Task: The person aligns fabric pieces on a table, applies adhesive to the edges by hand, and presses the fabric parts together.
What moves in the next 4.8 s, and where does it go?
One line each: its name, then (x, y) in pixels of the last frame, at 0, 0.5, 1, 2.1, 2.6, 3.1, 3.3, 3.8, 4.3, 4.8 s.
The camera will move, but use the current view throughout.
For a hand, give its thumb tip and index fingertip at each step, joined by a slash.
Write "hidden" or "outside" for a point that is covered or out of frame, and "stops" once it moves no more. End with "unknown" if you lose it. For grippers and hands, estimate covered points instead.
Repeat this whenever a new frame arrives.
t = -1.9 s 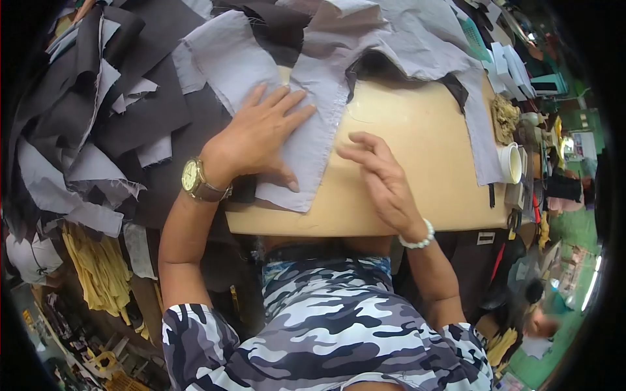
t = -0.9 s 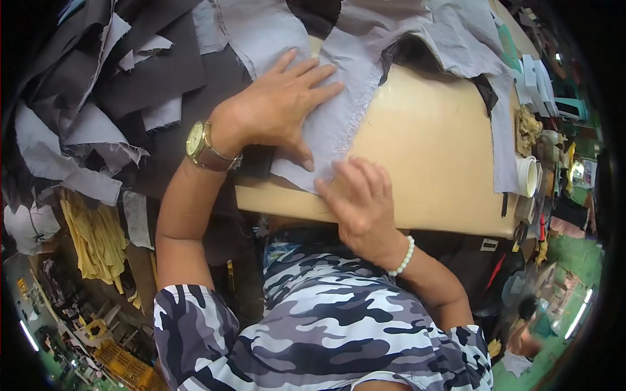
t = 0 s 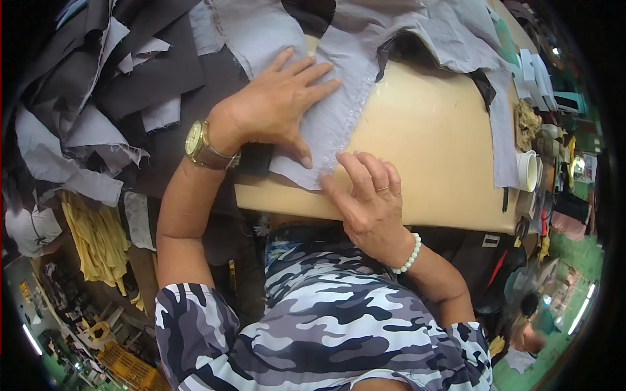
lavender and dark grey fabric panel with long strips: (386, 24) (398, 21) (435, 23) (450, 46) (449, 39) (429, 45) stops
left hand: (300, 153)/(338, 78) (302, 160)/(337, 77) (339, 124)/(330, 85) (499, 90)/(509, 77) (487, 65)/(496, 54) (510, 138)/(492, 102) (503, 126)/(488, 106) (521, 141)/(529, 117) (512, 143)/(525, 113) (512, 141)/(525, 113)
right hand: (340, 205)/(332, 183) (341, 205)/(332, 186) (507, 110)/(523, 102) (456, 212)/(504, 204) (464, 226)/(510, 213) (523, 216)/(547, 215) (523, 216)/(548, 215) (554, 151)/(558, 138) (537, 148)/(540, 126) (542, 137)/(536, 121)

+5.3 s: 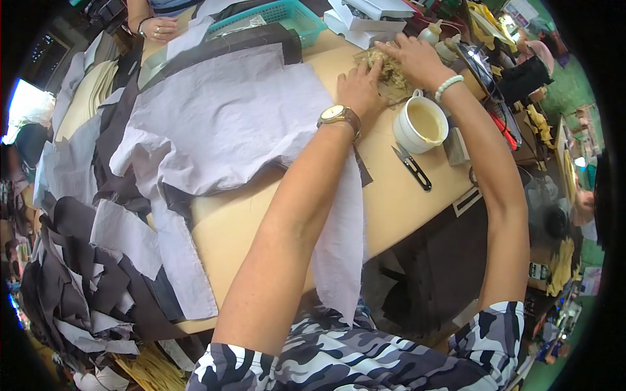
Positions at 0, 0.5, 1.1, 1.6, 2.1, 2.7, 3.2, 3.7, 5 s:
lavender and dark grey fabric panel with long strips: (223, 125) (223, 125) (223, 125) (223, 125) (228, 121) (237, 131) (231, 120) (230, 145) outside
left hand: (389, 103)/(379, 60) (391, 104)/(383, 62) (391, 104)/(380, 60) (390, 102)/(378, 59) (347, 78)/(322, 61) (349, 120)/(315, 88) (345, 149)/(334, 119) (267, 110)/(285, 95) unknown
right hand: (405, 59)/(379, 40) (419, 71)/(388, 49) (421, 89)/(404, 65) (431, 77)/(420, 56) (365, 206)/(407, 160) (354, 234)/(386, 190) (303, 249)/(336, 218) (293, 277)/(318, 240) unknown

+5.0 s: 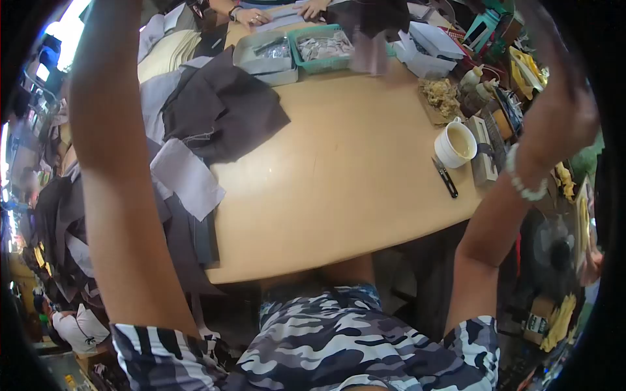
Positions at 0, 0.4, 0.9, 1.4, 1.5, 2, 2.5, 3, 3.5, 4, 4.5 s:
lavender and dark grey fabric panel with long strips: (370, 24) (270, 106) (262, 119) (257, 120) (261, 117) (264, 107) (263, 103) (271, 100) (261, 108) (258, 107) (246, 113)
left hand: outside (205, 122)/(207, 105) (214, 123)/(199, 96) (264, 215)/(252, 186) (264, 216)/(252, 188) (264, 187)/(271, 166) (262, 195)/(273, 134) (263, 199)/(270, 131) (266, 182)/(266, 127) (267, 189)/(259, 123) (266, 190)/(259, 124)
right hand: (513, 44)/(543, 30) (315, 255)/(301, 239) (264, 236)/(250, 197) (274, 171)/(252, 144) (276, 167)/(254, 143) (281, 135)/(267, 103) (426, 135)/(442, 114) (457, 147)/(472, 141) (388, 162)/(368, 146) (285, 160)/(261, 157) (278, 162)/(261, 158)

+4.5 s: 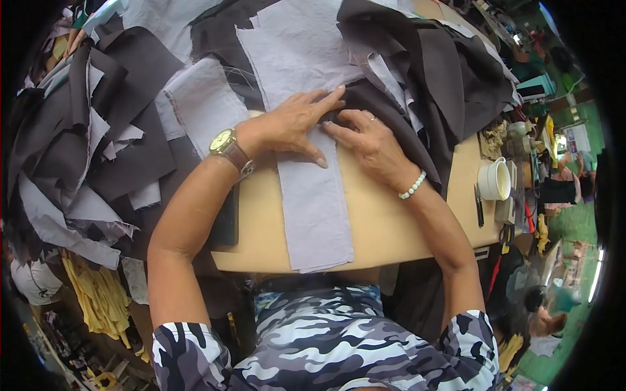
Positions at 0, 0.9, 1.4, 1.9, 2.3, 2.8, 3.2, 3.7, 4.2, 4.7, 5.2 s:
lavender and dark grey fabric panel with long strips: (313, 64) (303, 69) (302, 72) (299, 73) (303, 76) (297, 78) (303, 73) (305, 64) (297, 67) (296, 123) (282, 121)
left hand: (320, 166)/(341, 85) (320, 170)/(342, 86) (316, 175)/(344, 90) (314, 178)/(343, 92) (314, 179)/(344, 93) (312, 180)/(343, 94) (313, 181)/(344, 96) (279, 177)/(268, 148) (288, 177)/(281, 164) (274, 182)/(278, 144) (270, 179)/(274, 140)
right hand: (350, 139)/(332, 126) (355, 143)/(335, 131) (348, 155)/(331, 149) (353, 157)/(335, 145) (353, 156)/(336, 142) (350, 183)/(336, 170) (368, 227)/(355, 220) (485, 183)/(495, 183) (498, 206)/(498, 194) (363, 194)/(339, 182) (324, 173)/(303, 159)

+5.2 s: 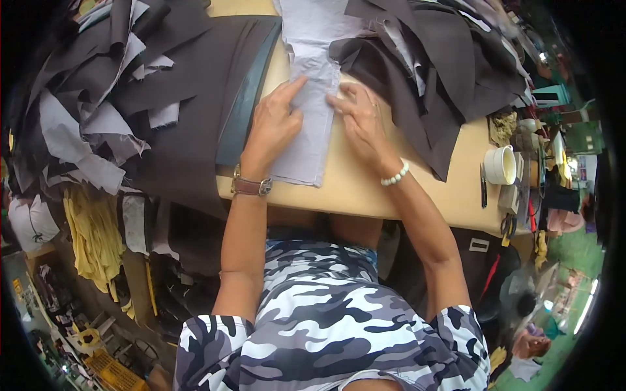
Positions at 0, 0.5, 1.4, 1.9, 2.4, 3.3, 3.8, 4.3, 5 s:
lavender and dark grey fabric panel with long strips: (315, 54) (309, 57) (305, 68) (307, 65) (341, 32) (325, 84) (325, 84) (373, 72) (356, 16)
dark grey fabric piece with lavender lining: (435, 54) (435, 54) (435, 54) (435, 54) (435, 54) (403, 38) hidden hidden hidden
left hand: (293, 111)/(302, 76) (293, 109)/(303, 76) (294, 110)/(302, 78) (295, 109)/(303, 78) (283, 93)/(300, 57) outside unknown
right hand: (345, 116)/(327, 100) (344, 116)/(326, 99) (336, 177)/(324, 155) (321, 179)/(316, 149) (381, 154)/(392, 122) unknown

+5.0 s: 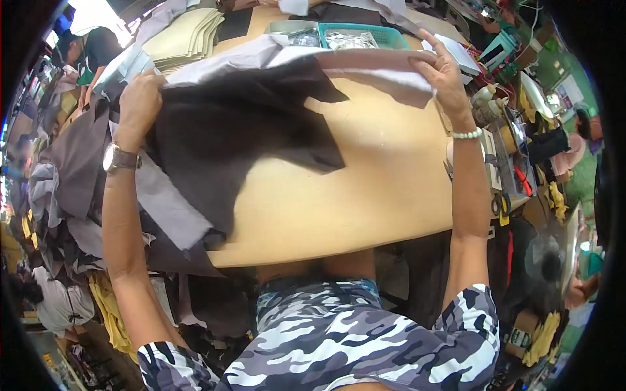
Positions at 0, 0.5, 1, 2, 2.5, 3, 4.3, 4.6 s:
lavender and dark grey fabric panel with long strips: (249, 103) (240, 139) (253, 145) (281, 220) (276, 228) (322, 41) (271, 89) (282, 85)
left hand: (158, 88)/(166, 79) (366, 140)/(364, 90) (360, 114)/(359, 104) (247, 159)/(247, 119) (232, 151)/(251, 119) outside (317, 179)/(307, 169) (319, 177)/(315, 165)
right hand: (411, 60)/(415, 33) (426, 91)/(436, 56) (406, 136)/(439, 71) unknown

